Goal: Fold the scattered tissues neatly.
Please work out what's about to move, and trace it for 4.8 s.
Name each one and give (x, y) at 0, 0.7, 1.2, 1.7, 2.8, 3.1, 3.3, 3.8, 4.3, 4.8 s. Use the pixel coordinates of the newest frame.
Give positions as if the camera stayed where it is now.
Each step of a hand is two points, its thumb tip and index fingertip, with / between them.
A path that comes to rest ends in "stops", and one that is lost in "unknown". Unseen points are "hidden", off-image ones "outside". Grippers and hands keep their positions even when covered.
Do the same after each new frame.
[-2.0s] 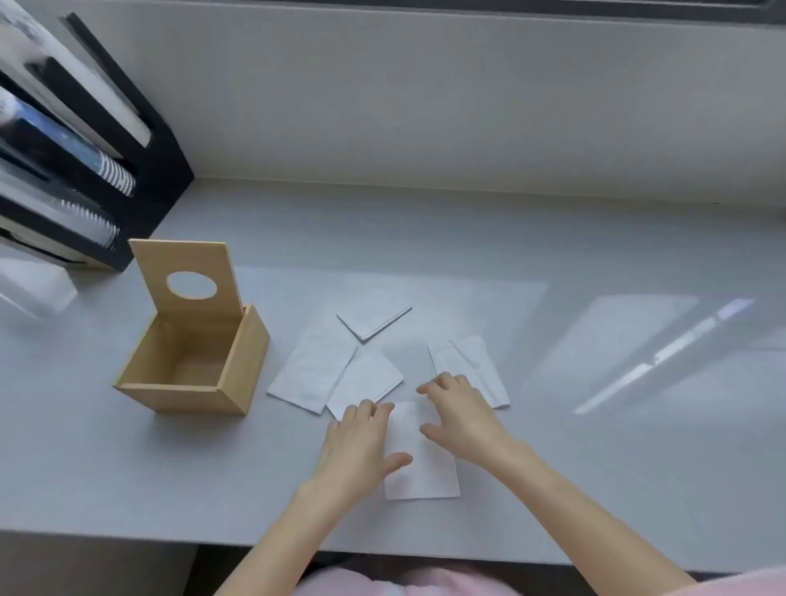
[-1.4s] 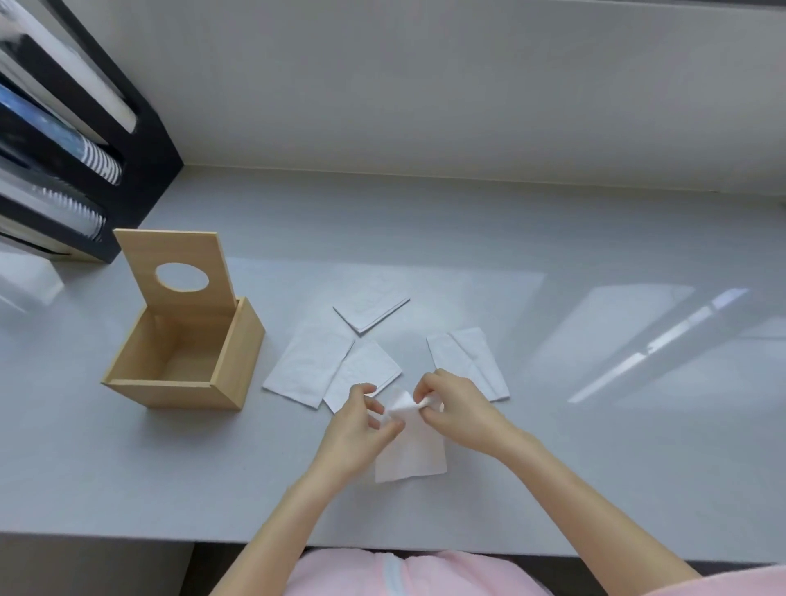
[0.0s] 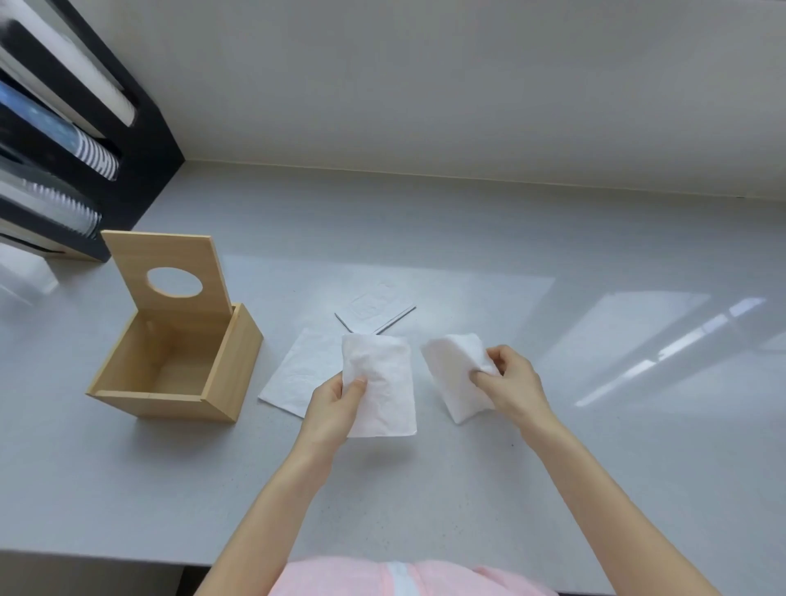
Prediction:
white folded tissue: (379, 386) (366, 403) hidden hidden hidden hidden hidden hidden hidden hidden
white folded tissue: (461, 375) (405, 396) (386, 402) (328, 386) (336, 384) hidden hidden hidden hidden hidden
white folded tissue: (366, 392) (366, 392) (366, 392) (366, 392) (403, 351) (354, 391) (357, 396) (327, 403) (295, 401) (301, 401)
white folded tissue: (302, 371) (302, 371) (302, 371) (302, 371) (302, 371) (302, 371) (302, 371) (302, 371) (330, 349) (350, 356)
left hand: (362, 375)/(380, 377) (373, 371)/(408, 373) (366, 387)/(390, 385) (309, 376)/(325, 365) (318, 375)/(340, 367) (337, 375)/(366, 372) (324, 375)/(359, 368) (307, 388)/(327, 386) (277, 388)/(297, 384) (281, 388)/(300, 383)
right hand: (478, 370)/(476, 358) (407, 394)/(407, 376) (390, 391)/(395, 374) (399, 365)/(406, 352) (401, 311)/(395, 309) (362, 353)/(356, 356) (366, 353)/(360, 353) (361, 343)/(356, 347) (343, 373)/(354, 365) (364, 359)/(363, 357)

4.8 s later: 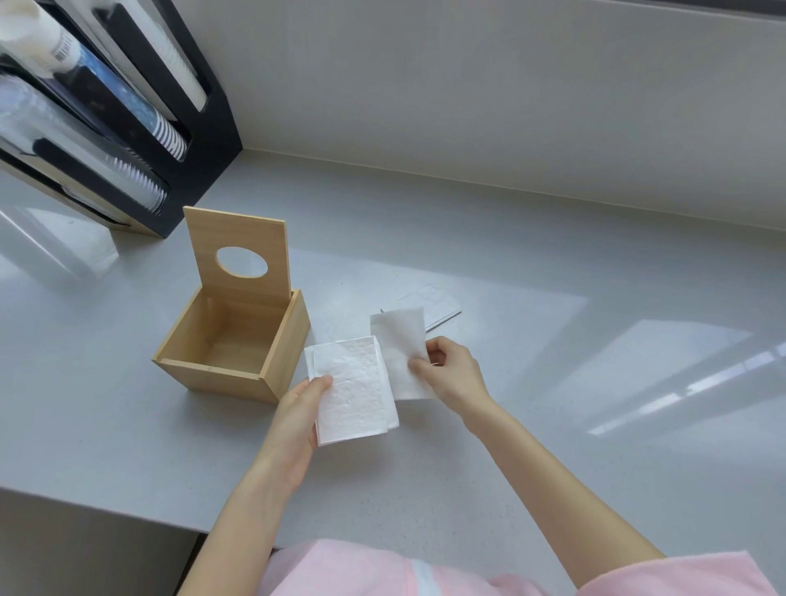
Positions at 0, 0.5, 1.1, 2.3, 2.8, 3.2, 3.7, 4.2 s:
white folded tissue: (402, 353) (407, 374) (399, 393) (381, 325) (391, 352) hidden hidden hidden
white folded tissue: (429, 307) (429, 307) (429, 307) (422, 304) (421, 353) (410, 389) (409, 392) (367, 397)
left hand: (333, 376)/(353, 374) (352, 362)/(381, 361) (369, 370)/(396, 373) (356, 344)/(373, 341) (393, 354)/(411, 350) (385, 365)/(407, 363) (398, 381)/(410, 369) (354, 383)/(366, 360)
right hand: (413, 358)/(412, 355) (412, 381)/(406, 367) (404, 392)/(397, 382) (455, 305)/(454, 305) (439, 334)/(439, 317) (420, 360)/(412, 335) (422, 364)/(423, 338) (379, 404)/(373, 395)

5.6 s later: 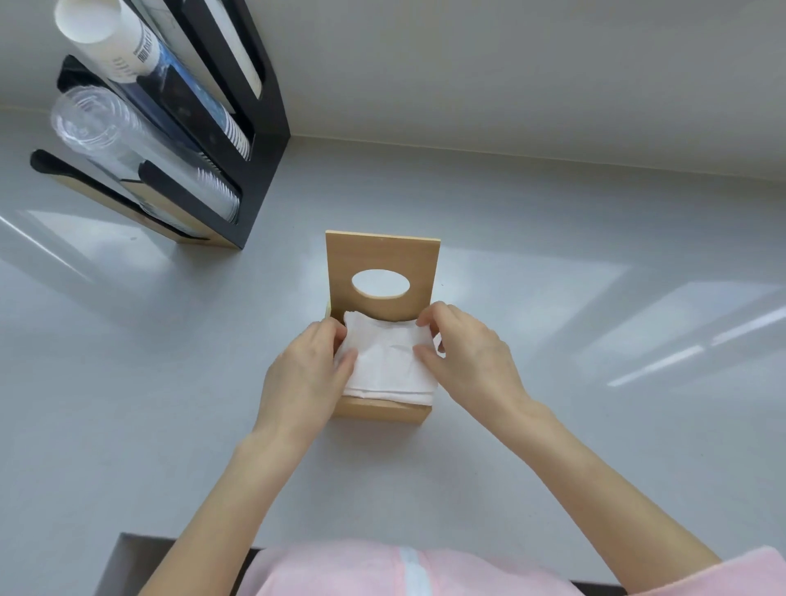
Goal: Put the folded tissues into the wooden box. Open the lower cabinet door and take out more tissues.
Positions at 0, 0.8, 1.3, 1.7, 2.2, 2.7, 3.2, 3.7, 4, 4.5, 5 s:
white folded tissue: (388, 359) (383, 372) (376, 370) (371, 372) (371, 372) (371, 372) (371, 372) (371, 372) (371, 372) (371, 372) hidden
left hand: (346, 344)/(341, 341) (345, 359)/(356, 347) (342, 345)/(348, 326) (329, 364)/(326, 329) (325, 364)/(333, 332) (311, 409)/(320, 367) (343, 576)/(337, 499) outside outside outside (380, 592)/(371, 528)
right hand: (423, 336)/(421, 317) (409, 350)/(396, 352) (406, 350)/(397, 344) (405, 360)/(396, 348) (406, 398)/(396, 392) (400, 442)/(394, 397) (443, 588)/(439, 512) outside outside outside (424, 581)/(433, 525)

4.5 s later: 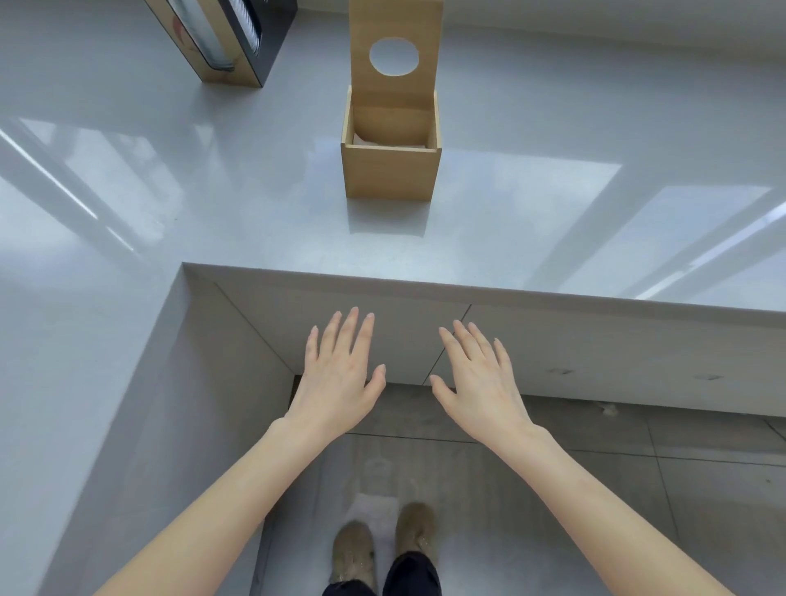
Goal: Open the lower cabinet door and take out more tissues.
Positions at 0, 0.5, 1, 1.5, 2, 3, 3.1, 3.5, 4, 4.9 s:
white cabinet door: (338, 332) (338, 332) (343, 329) (319, 372) (297, 395) (242, 422) (244, 422) (237, 409) (193, 430) (193, 430)
left hand: (381, 356)/(366, 304) (395, 340)/(387, 292) (396, 339)/(381, 298) (377, 427)/(352, 370) (339, 453)/(308, 405) (219, 517)/(221, 481) (230, 517)/(224, 479) (272, 474)/(250, 430) (305, 394)/(283, 351) (332, 338)/(318, 307)
right hand: (432, 365)/(442, 317) (432, 338)/(439, 296) (439, 351)/(447, 312) (412, 445)/(406, 420) (360, 526)/(347, 484) (261, 585)/(228, 542) (273, 573)/(241, 534) (320, 489)/(293, 441) (338, 412)/(330, 364) (352, 339)/(360, 308)

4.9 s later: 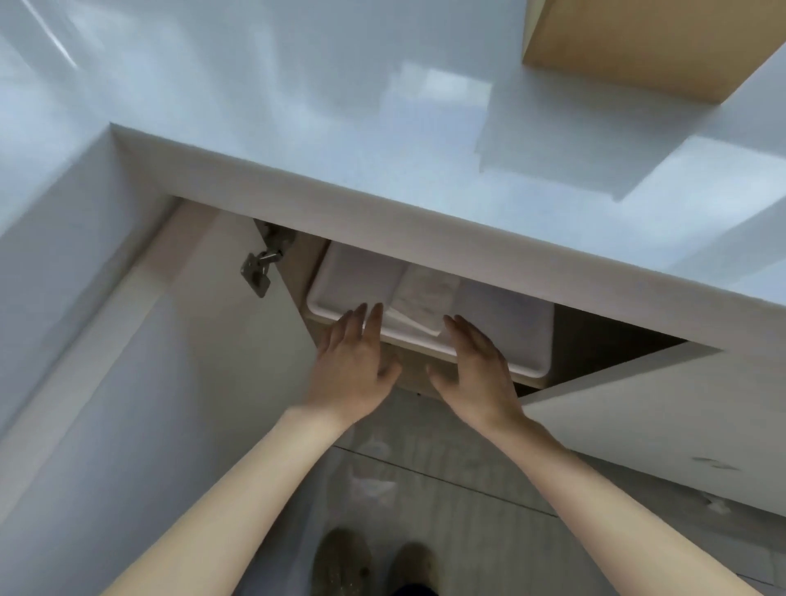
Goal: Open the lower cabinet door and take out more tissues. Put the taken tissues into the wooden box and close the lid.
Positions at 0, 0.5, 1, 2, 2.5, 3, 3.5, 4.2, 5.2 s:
stack of white tissues: (422, 299) (422, 299) (428, 299) (436, 460) hidden hidden hidden hidden hidden
left hand: (394, 351)/(379, 295) (408, 301)/(381, 292) (413, 308)/(388, 297) (390, 460)/(394, 423) (243, 530)/(314, 458) unknown
right hand: (425, 359)/(445, 310) (430, 303)/(455, 303) (427, 300)/(441, 299) (430, 450)/(439, 423) (525, 510)/(474, 504) unknown

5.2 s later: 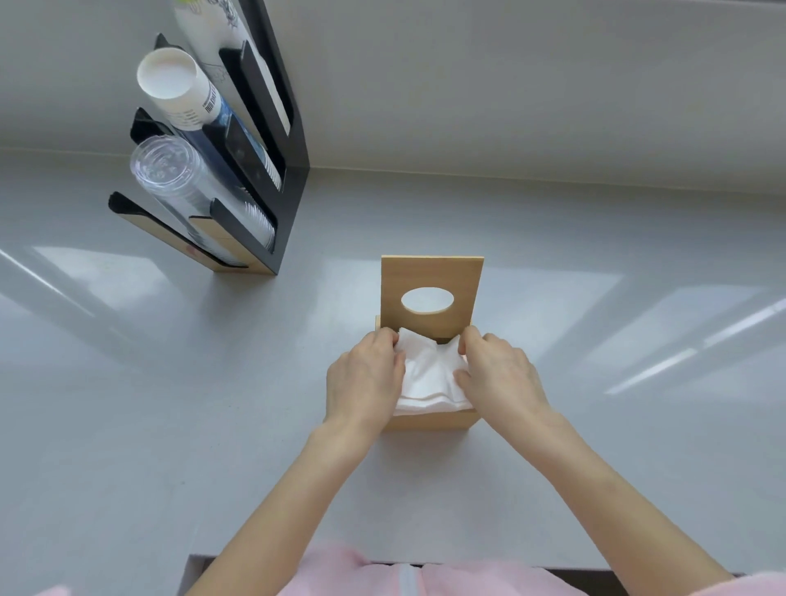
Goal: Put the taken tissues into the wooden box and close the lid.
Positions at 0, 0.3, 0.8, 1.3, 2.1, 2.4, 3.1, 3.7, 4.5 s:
wooden box lid with oval hole: (429, 296) (429, 296) (429, 296) (429, 296) (429, 296) (427, 298) (425, 313) (423, 339) (424, 343)
left hand: (393, 341)/(388, 345) (391, 348)/(391, 358) (377, 374)/(391, 352) (387, 382)/(389, 375) (390, 289)/(375, 254) (401, 270)/(399, 251) (391, 314)/(400, 299) (383, 382)/(400, 362) (391, 374)/(398, 349)
right hand: (471, 360)/(468, 345) (466, 360)/(463, 348) (463, 369)/(449, 349) (469, 377)/(450, 371) (475, 272)/(472, 248) (458, 271)/(449, 246) (463, 314)/(451, 304) (457, 385)/(443, 367) (449, 384)/(440, 355)

